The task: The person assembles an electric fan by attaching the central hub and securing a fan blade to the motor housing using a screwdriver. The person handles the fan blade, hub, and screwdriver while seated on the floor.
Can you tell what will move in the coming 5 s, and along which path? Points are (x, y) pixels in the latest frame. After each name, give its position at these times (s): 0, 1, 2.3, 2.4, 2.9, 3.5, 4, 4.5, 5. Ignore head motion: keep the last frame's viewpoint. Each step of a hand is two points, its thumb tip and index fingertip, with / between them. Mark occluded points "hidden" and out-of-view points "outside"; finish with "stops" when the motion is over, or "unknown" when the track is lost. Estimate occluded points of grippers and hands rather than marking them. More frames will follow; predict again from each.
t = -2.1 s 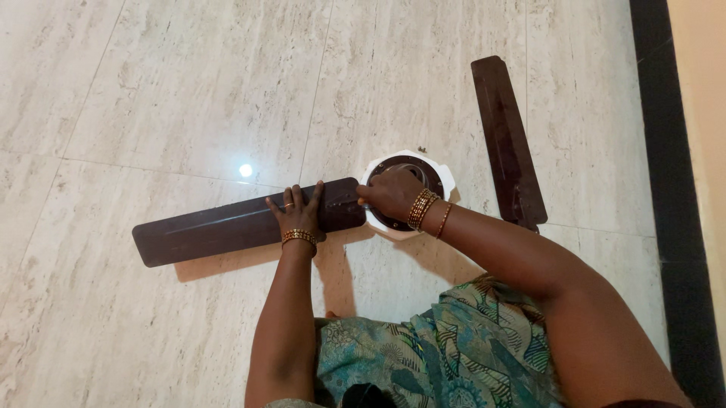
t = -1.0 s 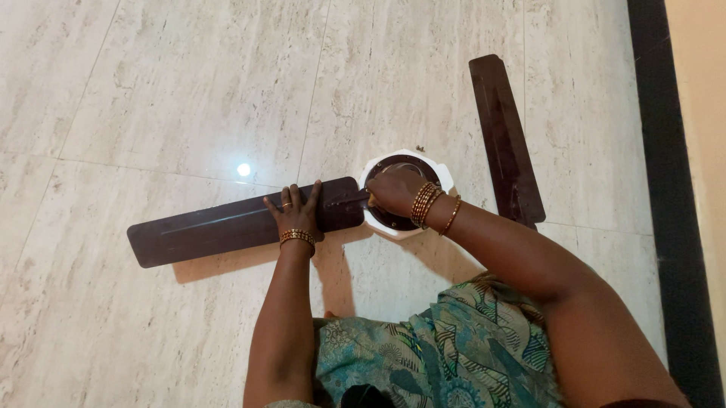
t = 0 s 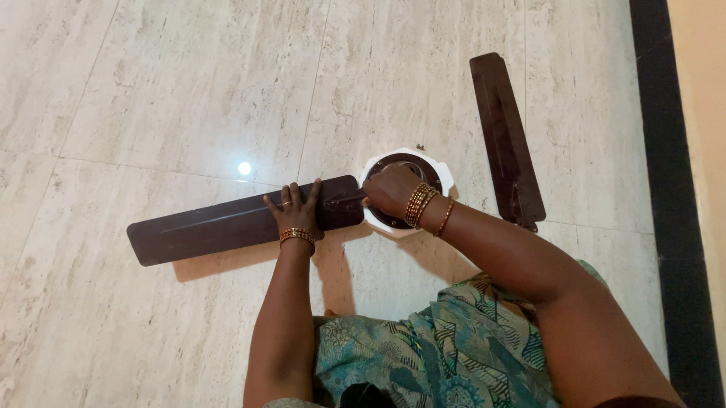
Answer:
brown fan motor with attached blade on white base: (386, 202) (392, 203) (392, 203) (392, 204) (393, 204) (394, 203) (402, 192) (396, 187) (390, 180)
yellow screwdriver: hidden hidden hidden hidden hidden hidden (444, 162) (507, 197) (449, 177)
left hand: (320, 238)/(319, 179) (320, 238)/(320, 180) (321, 239)/(321, 180) (321, 239)/(321, 180) (320, 237)/(320, 180) (321, 236)/(320, 179) (320, 232)/(318, 179) (336, 226)/(313, 180) (367, 228)/(361, 227)
right hand: (366, 205)/(382, 199) (378, 184)/(379, 181) (371, 181)/(372, 177) (372, 181)/(373, 178) (373, 180)/(371, 176) (373, 180)/(377, 176) (451, 165)/(452, 158) (514, 183)/(510, 183) (446, 179)/(443, 164)

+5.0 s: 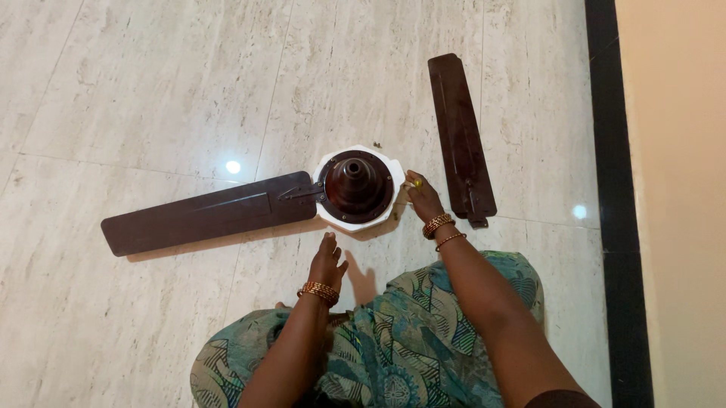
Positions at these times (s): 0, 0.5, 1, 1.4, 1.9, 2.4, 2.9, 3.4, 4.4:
yellow screwdriver: (414, 185) (417, 192) (436, 177) (510, 191) (482, 208) (480, 198) (398, 200) (387, 239) (379, 149)
left hand: (330, 235)/(328, 234) (330, 225)/(332, 228) (325, 224)/(328, 224) (330, 225)/(323, 225) (334, 224)/(324, 224) (344, 225)/(324, 220) (338, 219)/(322, 221) (338, 218)/(325, 219) (344, 226)/(322, 231)
right hand: (410, 188)/(408, 172) (409, 193)/(405, 179) (434, 177)/(430, 167) (498, 194)/(513, 199) (471, 218)/(493, 213) (466, 207)/(492, 199) (400, 202)/(401, 200) (397, 239)/(395, 234) (386, 150)/(384, 148)

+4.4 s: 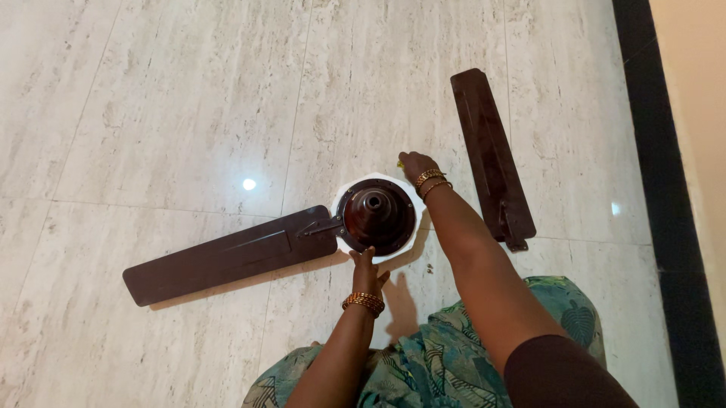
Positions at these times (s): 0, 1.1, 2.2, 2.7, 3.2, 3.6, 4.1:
yellow screwdriver: (400, 164) (391, 168) (414, 193) (405, 181) (419, 188) (429, 190) (541, 211)
left hand: (373, 248)/(349, 252) (377, 250)/(361, 253) (356, 243)/(354, 251) (349, 236)/(362, 247) (336, 233)/(346, 233) (338, 234)/(345, 233) (353, 236)/(345, 238)
right hand: (408, 164)/(405, 162) (384, 175)/(387, 165) (410, 198)/(415, 183) (400, 184)/(403, 174) (415, 192)/(422, 184) (422, 194)/(426, 185) (526, 212)/(537, 227)

